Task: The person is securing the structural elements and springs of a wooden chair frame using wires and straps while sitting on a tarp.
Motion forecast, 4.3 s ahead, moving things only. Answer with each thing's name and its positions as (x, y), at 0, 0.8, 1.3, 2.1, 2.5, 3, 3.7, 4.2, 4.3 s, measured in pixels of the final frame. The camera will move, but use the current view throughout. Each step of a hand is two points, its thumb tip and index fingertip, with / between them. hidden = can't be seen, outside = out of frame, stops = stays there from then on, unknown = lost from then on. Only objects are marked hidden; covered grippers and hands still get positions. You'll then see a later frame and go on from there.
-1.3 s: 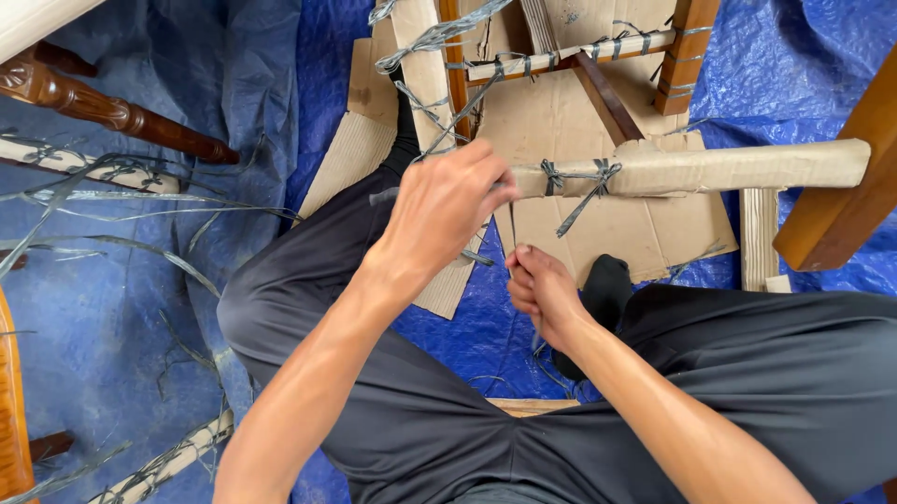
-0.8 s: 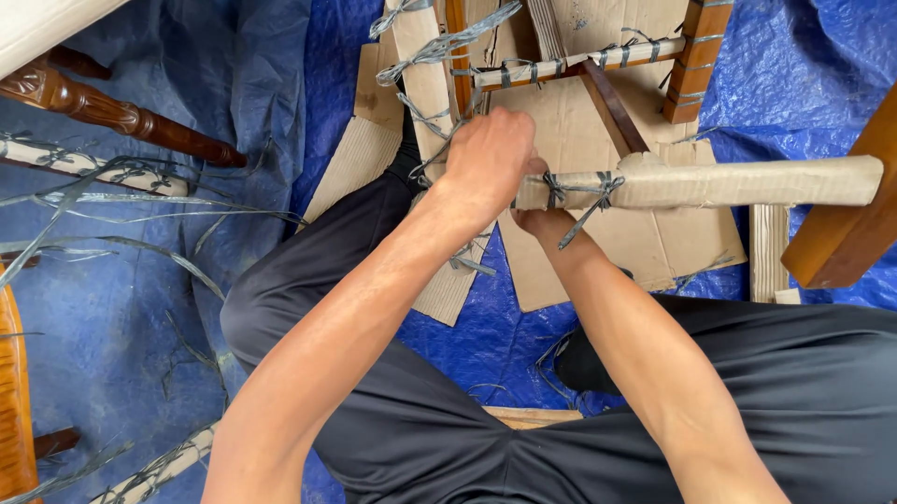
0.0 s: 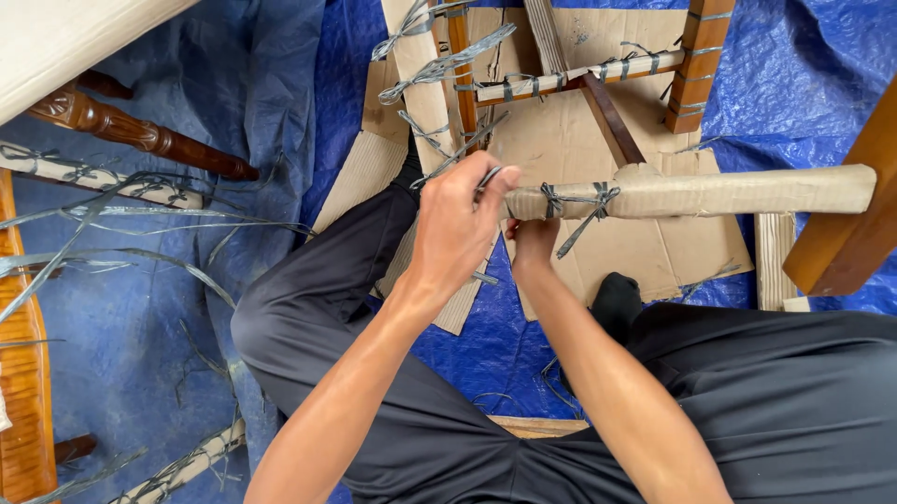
short gray plastic tying string: (493, 179) (493, 194) (492, 203) (503, 210) (506, 217) (504, 205) (507, 210) (509, 206) (513, 204)
left hand: (518, 171)/(506, 179) (506, 196)/(505, 193) (486, 204)/(475, 193) (493, 228)/(486, 221) (462, 232)/(469, 215) (501, 214)/(497, 190) (497, 228)/(490, 229) (486, 264)/(484, 275) (490, 254)/(497, 270)
right hand: (531, 194)/(522, 200) (527, 183)/(511, 173) (512, 203)/(504, 194) (506, 208)/(512, 212) (508, 212)/(511, 217) (526, 218)/(522, 205) (523, 189)/(525, 175) (536, 149)/(535, 152) (529, 148)/(532, 149)

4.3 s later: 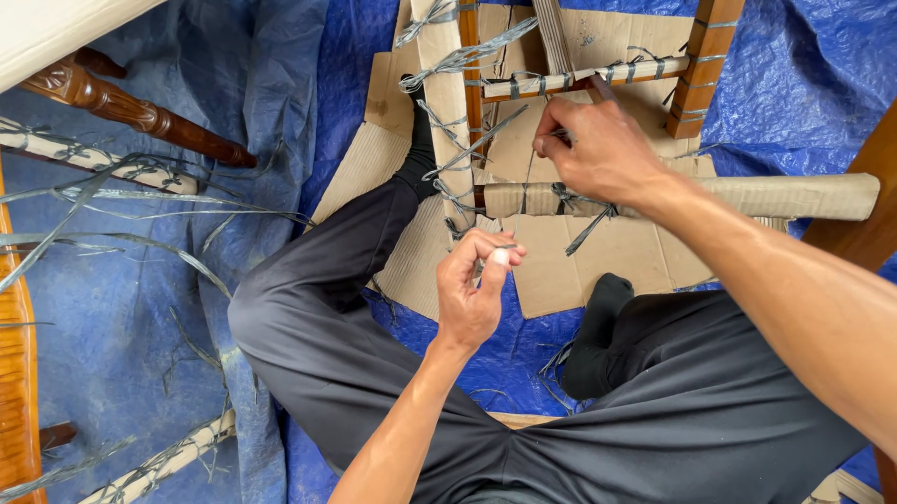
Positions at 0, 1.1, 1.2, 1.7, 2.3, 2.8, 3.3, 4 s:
short gray plastic tying string: (523, 200) (521, 194) (520, 192) (513, 187) (520, 184) (524, 185) (524, 179) (526, 186)
left hand: (499, 249)/(504, 265) (494, 169)/(496, 177) (505, 140)/(503, 150) (478, 142)/(474, 129) (511, 188)/(515, 170) (523, 193)/(511, 188) (513, 183)/(513, 170) (500, 215)/(493, 211)
right hand: (540, 144)/(543, 146) (521, 183)/(519, 178) (527, 190)/(521, 184) (519, 190)/(521, 195) (536, 196)/(528, 193) (531, 188)/(526, 176) (530, 187)/(536, 166) (549, 157)/(557, 154)

